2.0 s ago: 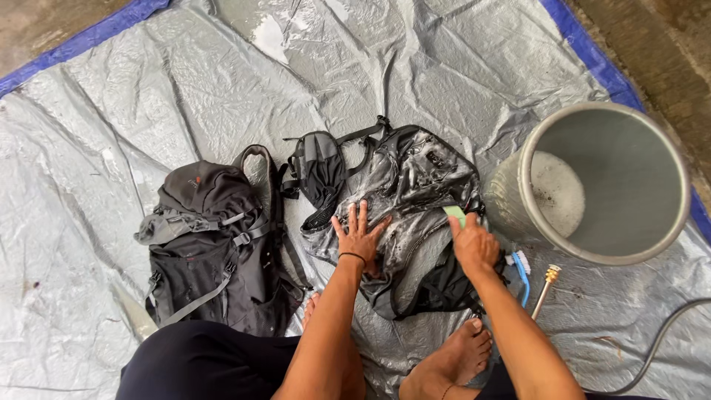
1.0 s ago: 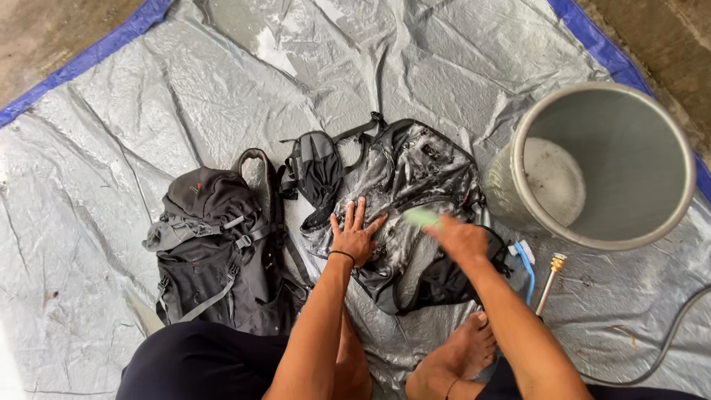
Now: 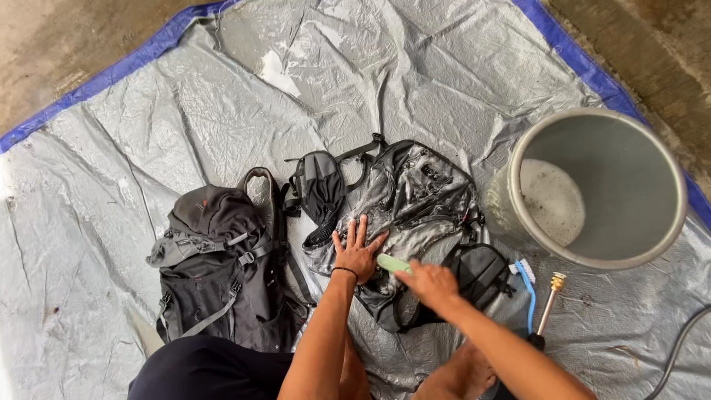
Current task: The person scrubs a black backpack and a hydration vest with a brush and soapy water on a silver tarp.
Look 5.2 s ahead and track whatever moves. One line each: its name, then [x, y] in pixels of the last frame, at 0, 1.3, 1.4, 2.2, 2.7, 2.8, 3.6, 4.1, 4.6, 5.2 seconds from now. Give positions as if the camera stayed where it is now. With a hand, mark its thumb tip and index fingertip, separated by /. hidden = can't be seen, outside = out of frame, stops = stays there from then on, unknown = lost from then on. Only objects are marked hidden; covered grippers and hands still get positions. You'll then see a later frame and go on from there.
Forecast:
green scrub brush: [394, 264] [442, 221] [414, 235] [439, 228] [402, 260] [407, 258] [395, 264] [427, 247] [435, 231] [463, 217]
right hand: [394, 272]/[414, 274] [436, 228]/[452, 234] [420, 253]/[435, 256] [435, 242]/[451, 256] [403, 277]/[425, 278] [406, 269]/[430, 262] [397, 285]/[416, 286] [437, 264]/[456, 253] [433, 246]/[456, 241] [454, 212]/[472, 229]

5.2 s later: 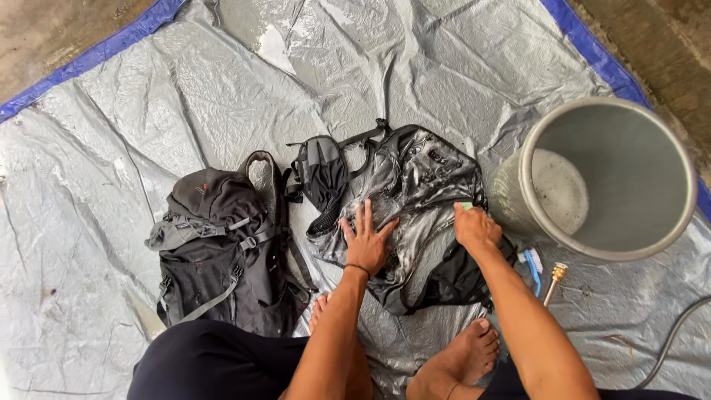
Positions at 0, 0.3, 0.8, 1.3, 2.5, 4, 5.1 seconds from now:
green scrub brush: [465, 208] [463, 212] [440, 226] [423, 237] [393, 269] [407, 244] [429, 219]
left hand: [388, 244]/[394, 218] [399, 274]/[395, 267] [391, 285]/[371, 277] [389, 281]/[382, 279] [365, 256]/[359, 255] [352, 266]/[339, 271] [354, 263]/[335, 265]
right hand: [457, 203]/[473, 220] [457, 211]/[459, 232] [433, 235]/[449, 251] [419, 247]/[430, 263] [397, 288]/[418, 286] [402, 244]/[428, 246] [432, 217]/[461, 206]

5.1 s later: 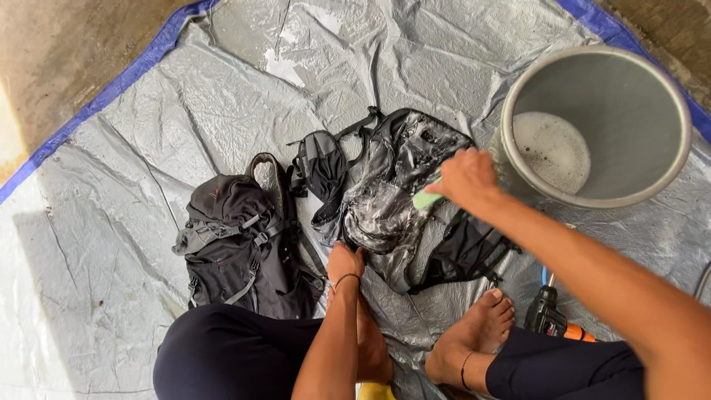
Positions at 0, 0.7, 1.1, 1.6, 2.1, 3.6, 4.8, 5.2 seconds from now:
green scrub brush: [428, 197] [574, 81] [538, 155] [527, 161] [526, 162] [534, 163] [525, 169] [529, 141]
soapy black hydration vest: [402, 191] [396, 189] [395, 187] [399, 172] [400, 173] [372, 180] [361, 170] [360, 173]
left hand: [362, 249]/[346, 253] [384, 257]/[378, 260] [411, 265]/[393, 269] [397, 235]/[370, 208] [445, 242]/[447, 209] [421, 196]/[412, 200] [421, 223]/[397, 212] [403, 237]/[400, 227]
right hand: [431, 195]/[458, 180] [575, 77]/[597, 85] [566, 154]/[553, 161] [551, 171]/[553, 180] [539, 176]/[556, 177] [553, 170]/[551, 188] [501, 172]/[508, 178] [535, 150]/[518, 151]

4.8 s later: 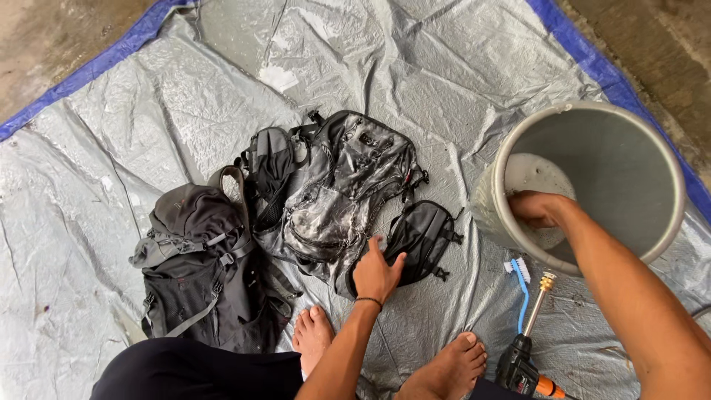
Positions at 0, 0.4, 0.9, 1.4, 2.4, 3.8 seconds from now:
green scrub brush: [515, 208] [526, 195] [405, 230] [399, 233] [406, 228] [457, 210]
left hand: [405, 255]/[381, 241] [384, 267]/[382, 255] [387, 280]/[394, 256] [389, 291]/[388, 263] [390, 298]/[388, 263] [394, 313]/[387, 266]
right hand: [491, 209]/[497, 215] [531, 205]/[513, 204] [403, 244]/[415, 237] [400, 248]/[422, 240] [411, 242]/[423, 223] [450, 223]/[469, 234]

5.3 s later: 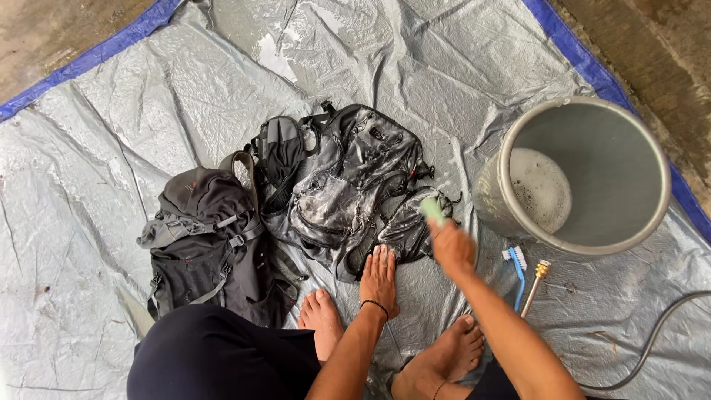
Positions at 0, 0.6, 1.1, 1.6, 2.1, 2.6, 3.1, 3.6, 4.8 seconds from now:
green scrub brush: [433, 211] [436, 233] [435, 228] [449, 217] [447, 208] [429, 203] [427, 208] [414, 206] [418, 204]
left hand: [395, 290]/[392, 253] [409, 282]/[388, 258] [408, 246]/[399, 254] [407, 246]/[396, 252] [404, 254]/[400, 260] [409, 235]/[413, 225] [399, 230]/[405, 212] [399, 227]/[402, 205] [399, 253]/[403, 230]
right hand: [429, 231]/[445, 231] [434, 245]/[451, 254] [427, 248]/[445, 230] [432, 231]/[454, 221] [437, 232]/[456, 209] [420, 224]/[438, 199] [422, 234]/[431, 206] [407, 231]/[422, 204] [414, 228]/[422, 203]

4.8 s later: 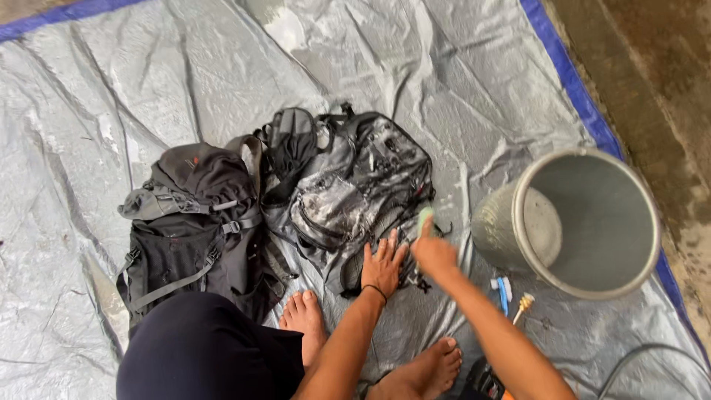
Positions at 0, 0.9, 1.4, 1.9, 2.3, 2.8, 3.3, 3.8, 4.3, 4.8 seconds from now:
green scrub brush: [425, 221] [535, 234] [533, 242] [473, 245] [414, 242] [429, 228] [384, 260] [415, 227] [430, 222] [407, 236]
left hand: [398, 266]/[405, 244] [414, 256]/[418, 237] [416, 272]/[413, 246] [399, 288]/[390, 255] [397, 296]/[392, 261] [390, 295]/[391, 267] [390, 302]/[385, 272] [392, 321]/[386, 268] stops
right hand: [418, 244]/[429, 221] [550, 253]/[552, 251] [534, 238]/[525, 231] [484, 253]/[468, 251] [411, 269]/[426, 247] [425, 239]/[438, 250] [382, 270]/[404, 280] [411, 236]/[430, 246] [425, 235]/[435, 247] [398, 253]/[411, 263]

